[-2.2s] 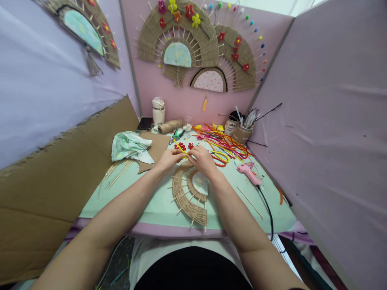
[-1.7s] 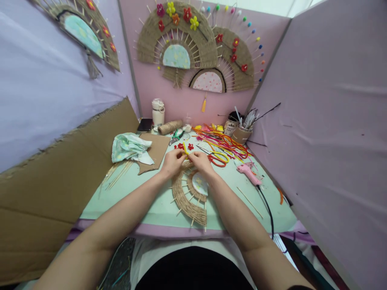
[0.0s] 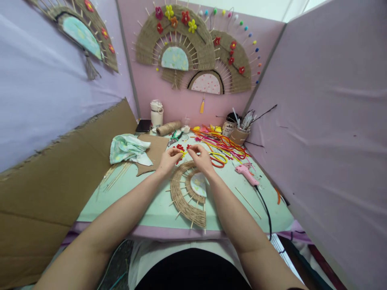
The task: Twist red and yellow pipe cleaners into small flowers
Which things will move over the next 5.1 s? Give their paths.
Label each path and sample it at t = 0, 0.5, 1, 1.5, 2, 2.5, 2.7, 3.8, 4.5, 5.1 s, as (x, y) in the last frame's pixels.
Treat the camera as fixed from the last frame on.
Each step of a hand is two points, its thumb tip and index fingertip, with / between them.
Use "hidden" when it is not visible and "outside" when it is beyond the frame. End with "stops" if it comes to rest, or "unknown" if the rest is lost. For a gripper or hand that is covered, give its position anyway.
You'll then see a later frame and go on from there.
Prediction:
left hand: (184, 153)/(181, 153) (186, 155)/(184, 156) (182, 152)/(184, 148) (182, 156)/(182, 159) (183, 155)/(185, 158) (183, 155)/(185, 157) (182, 157)/(183, 162) (180, 150)/(182, 150) (184, 154)/(184, 156) (183, 154)/(185, 155)
right hand: (189, 149)/(190, 149) (187, 155)/(187, 158) (188, 155)/(188, 158) (186, 156)/(187, 159) (188, 153)/(188, 157) (188, 151)/(188, 156) (187, 154)/(187, 158) (186, 148)/(186, 154) (186, 155)/(188, 158) (185, 153)/(187, 156)

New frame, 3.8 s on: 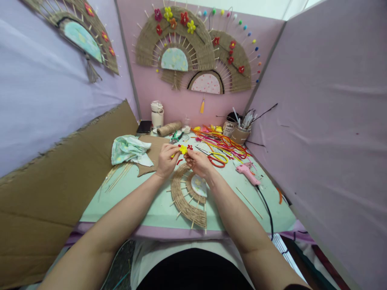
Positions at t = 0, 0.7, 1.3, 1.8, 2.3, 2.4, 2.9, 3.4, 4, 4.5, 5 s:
left hand: (180, 151)/(183, 151) (185, 154)/(185, 156) (183, 154)/(185, 155) (184, 151)/(183, 150) (187, 156)/(186, 153) (185, 153)/(185, 152) (182, 153)/(183, 152) (186, 152)/(184, 152) (179, 149)/(182, 153) (185, 153)/(183, 153) (185, 154)/(182, 156)

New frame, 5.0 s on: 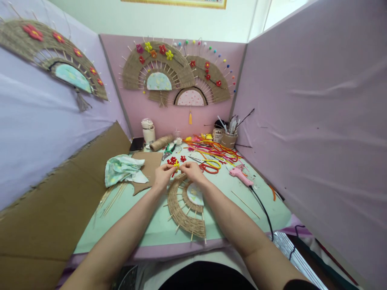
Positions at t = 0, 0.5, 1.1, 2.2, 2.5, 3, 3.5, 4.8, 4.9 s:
yellow pipe cleaner flower: (177, 166) (177, 165) (178, 166) (177, 166) (175, 164) (175, 166) (181, 171) (188, 184) (188, 184)
left hand: (178, 167)/(176, 168) (177, 164)/(177, 165) (182, 168)/(178, 166) (169, 160)/(174, 165) (166, 156)/(172, 162) (179, 167)/(176, 167) (181, 173)/(182, 173) (187, 178)/(188, 178) (187, 177)/(188, 178)
right hand: (180, 167)/(181, 171) (182, 163)/(181, 168) (181, 168)/(183, 171) (184, 161)/(184, 166) (201, 151)/(198, 155) (219, 147)/(217, 149) (194, 149)/(195, 151) unknown

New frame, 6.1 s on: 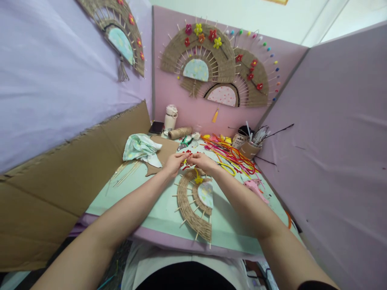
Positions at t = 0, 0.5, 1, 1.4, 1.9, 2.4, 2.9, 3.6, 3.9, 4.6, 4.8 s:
left hand: (191, 153)/(190, 154) (184, 147)/(184, 147) (180, 144)/(180, 145) (178, 143)/(178, 143) (178, 142)/(178, 143) (181, 145)/(181, 145) (187, 149)/(186, 150) (200, 162)/(199, 164) (201, 161)/(198, 162) (201, 163)/(199, 164) (201, 164)/(199, 165)
right hand: (187, 160)/(188, 163) (192, 161)/(191, 160) (192, 167)/(189, 166) (194, 160)/(192, 160) (212, 143)/(212, 143) (208, 155)/(205, 154) (203, 158)/(202, 159) (198, 163)/(198, 164) (198, 163)/(197, 164) (202, 161)/(198, 161) (201, 162)/(197, 161)

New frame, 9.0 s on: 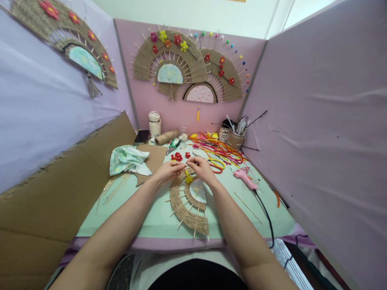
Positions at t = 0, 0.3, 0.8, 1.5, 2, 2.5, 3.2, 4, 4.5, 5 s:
left hand: (186, 165)/(187, 166) (186, 163)/(186, 164) (183, 162)/(182, 161) (185, 164)/(186, 164) (185, 166)/(187, 165) (186, 164)/(186, 165) (188, 165)/(187, 166) (184, 162)/(184, 163) (183, 162)/(183, 162) (190, 173)/(189, 170)

